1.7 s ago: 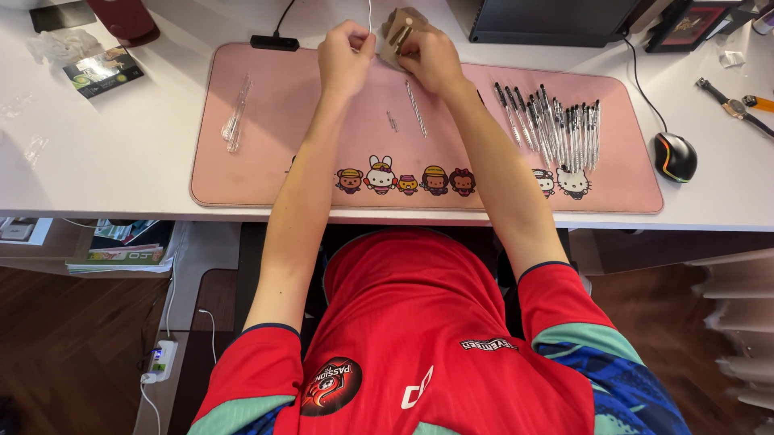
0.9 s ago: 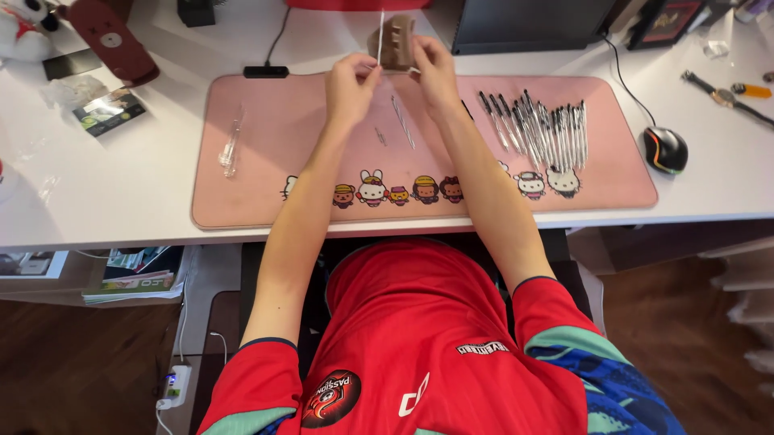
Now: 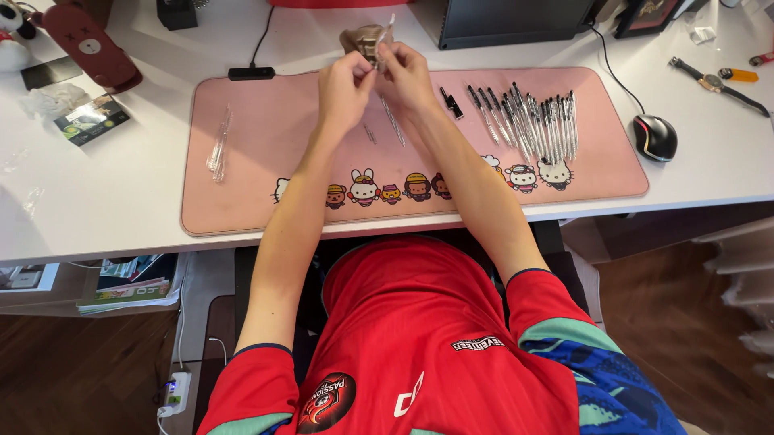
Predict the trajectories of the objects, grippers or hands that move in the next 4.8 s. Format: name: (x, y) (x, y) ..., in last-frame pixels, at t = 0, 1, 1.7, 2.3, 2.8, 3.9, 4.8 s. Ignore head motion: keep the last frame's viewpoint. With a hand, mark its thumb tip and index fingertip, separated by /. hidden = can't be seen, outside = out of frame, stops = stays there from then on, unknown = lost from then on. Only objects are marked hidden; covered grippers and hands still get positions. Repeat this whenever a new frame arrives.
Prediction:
brown cloth pouch: (365, 41) (371, 43) (377, 44) (366, 44) (382, 48) (371, 46) (371, 46)
clear pen barrel: (381, 46) (388, 60) (346, 35) (378, 64) (364, 62) (381, 64) (365, 94)
left hand: (372, 72)/(371, 77) (370, 70)/(390, 74) (353, 36)/(349, 50) (381, 70)/(372, 83) (368, 62)/(364, 77) (371, 60)/(370, 77) (374, 77)/(380, 84)
right hand: (380, 47)/(381, 62) (397, 40)/(394, 52) (397, 37)/(391, 44) (382, 47)/(385, 64) (414, 41)/(415, 37) (392, 47)/(409, 31) (433, 30)/(444, 20)

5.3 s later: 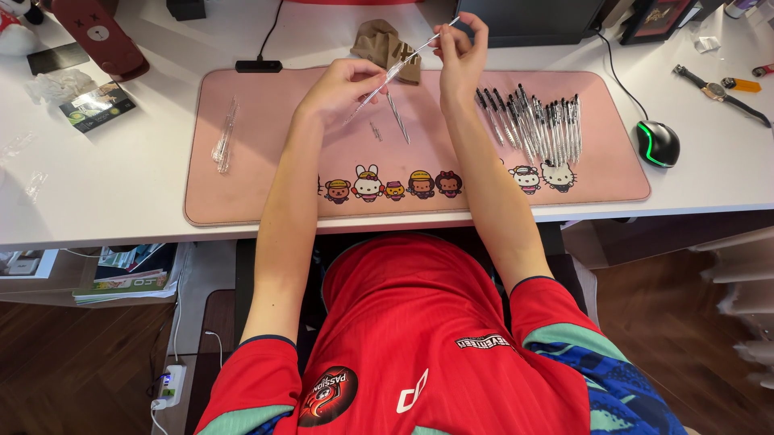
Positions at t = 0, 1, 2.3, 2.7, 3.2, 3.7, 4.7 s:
clear pen barrel: (375, 92) (361, 79) (368, 75) hidden hidden hidden hidden
left hand: (385, 77)/(390, 85) (368, 62)/(368, 62) (388, 59)/(381, 73) (385, 71)/(384, 70) (363, 63)/(363, 63) (382, 63)/(382, 61) (386, 70)/(383, 64)
right hand: (447, 31)/(458, 18) (412, 54)/(411, 54) (403, 57)/(405, 65) (402, 49)/(397, 58) (398, 81)/(400, 68) (403, 48)/(399, 55) (396, 52)/(386, 57)

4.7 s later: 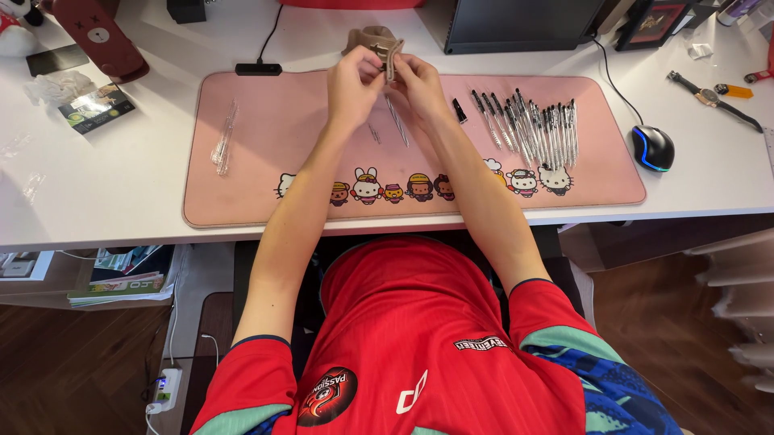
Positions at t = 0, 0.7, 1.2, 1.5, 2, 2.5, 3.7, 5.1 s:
left hand: (384, 75)/(382, 69) (382, 73)/(384, 74) (379, 76)/(384, 71) (383, 76)/(387, 68) (381, 68)/(380, 63) (360, 50)/(364, 41) (387, 65)/(374, 68) (383, 68)/(379, 75)
right hand: (394, 57)/(385, 62) (397, 54)/(391, 59) (396, 57)/(388, 61) (395, 59)/(388, 66) (391, 66)/(386, 73) (403, 57)/(396, 64) (390, 60)/(389, 72) (394, 59)/(400, 78)

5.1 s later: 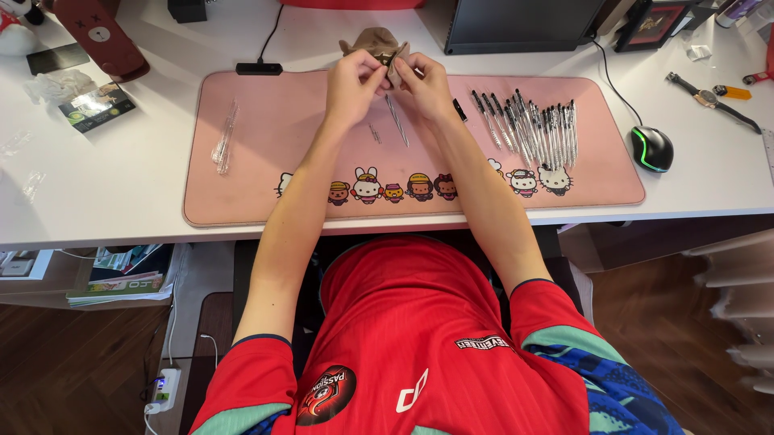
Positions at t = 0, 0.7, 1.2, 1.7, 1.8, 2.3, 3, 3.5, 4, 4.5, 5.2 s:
clear pen barrel: hidden hidden hidden (338, 111) (337, 114) (342, 86) (372, 101) (370, 99) (368, 96) (368, 97) (370, 88)
left hand: (384, 69)/(380, 76) (364, 56)/(364, 62) (383, 62)/(382, 67) (336, 84)/(326, 87) (338, 84)/(331, 89) (342, 84)/(335, 83) (387, 79)/(389, 85) (384, 74)/(386, 80) (381, 69)/(386, 72) stops
right hand: (394, 60)/(401, 79) (415, 77)/(399, 57) (402, 53)/(398, 51) (414, 49)/(411, 50) (414, 49)/(411, 49) (413, 48)/(413, 50) (418, 42)/(418, 42) (411, 47)/(410, 48) (397, 54)/(393, 59) (389, 61)/(389, 54) (393, 57)/(395, 40)

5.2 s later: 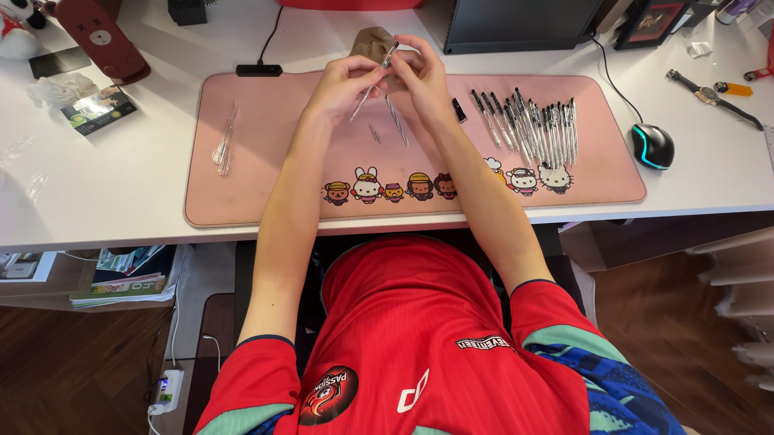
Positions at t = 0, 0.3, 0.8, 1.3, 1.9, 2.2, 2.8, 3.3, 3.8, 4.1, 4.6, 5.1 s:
brown cloth pouch: (373, 43) (373, 43) (373, 43) (373, 43) (373, 43) (373, 43) (373, 43) (373, 43) (373, 43) (373, 43) (373, 43) (395, 43)
clear pen barrel: (370, 88) (371, 88) (379, 82) (379, 84) (381, 83) (381, 83) (392, 75) (480, 118) (474, 110) (477, 112) (481, 116) (485, 120)
black pen cap: (391, 53) (391, 53) (401, 47) (399, 50) (398, 48) (399, 48) (407, 44) (464, 90) (469, 98) stops
clear pen barrel: (226, 141) (226, 141) (226, 141) (226, 141) (226, 141) (226, 141) (226, 141) (226, 141) (255, 126) (271, 118) (285, 95) (372, 27)
left hand: (385, 70)/(388, 73) (385, 71)/(388, 73) (386, 74)/(389, 81) (390, 77)/(389, 85) (389, 73)/(388, 83) (390, 75)/(390, 82) (386, 69)/(389, 88) (376, 65)/(380, 83) (273, 72)/(267, 77) (272, 111)/(251, 133) (282, 68)/(273, 87) (359, 44)/(364, 41)
right hand: (392, 57)/(395, 40) (389, 59)/(393, 38) (398, 55)/(404, 37) (393, 60)/(402, 45) (390, 60)/(399, 35) (390, 60)/(402, 37) (398, 56)/(410, 38) (469, 99)/(462, 86) (470, 102)/(474, 88) (476, 102)/(480, 90) (454, 90)/(453, 90) (406, 44)/(405, 55)

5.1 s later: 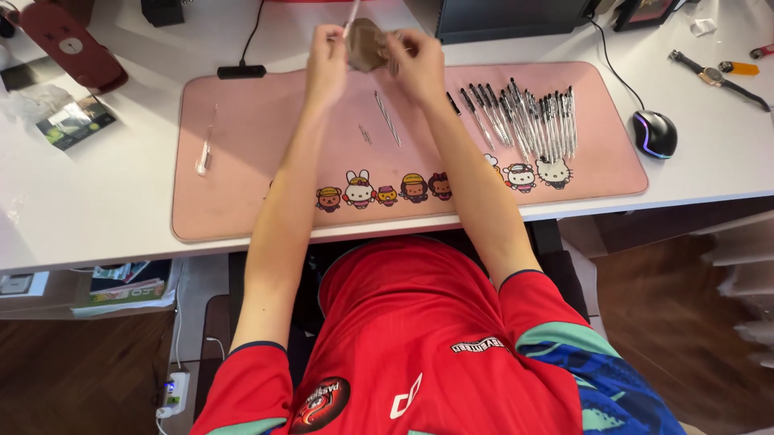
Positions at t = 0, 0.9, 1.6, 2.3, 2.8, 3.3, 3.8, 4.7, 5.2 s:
clear pen barrel: (350, 23) (375, 37) (364, 50) (364, 51) (369, 56) (373, 52) (369, 48) (328, 29) (325, 46)
left hand: (340, 38)/(345, 35) (374, 52)/(358, 51) (376, 55)/(372, 43) (363, 40)/(352, 51) (374, 58)/(372, 66) (370, 68)/(363, 70) (368, 59)/(363, 65) (323, 23)/(321, 29) (302, 9)/(307, 20)
right hand: (388, 37)/(388, 49) (373, 39)/(371, 53) (400, 31)/(388, 33) (380, 29)/(367, 46) (390, 26)/(381, 41) (399, 25)/(383, 33) (388, 24)/(382, 46) (406, 35)/(413, 21) (356, 100)/(361, 101)

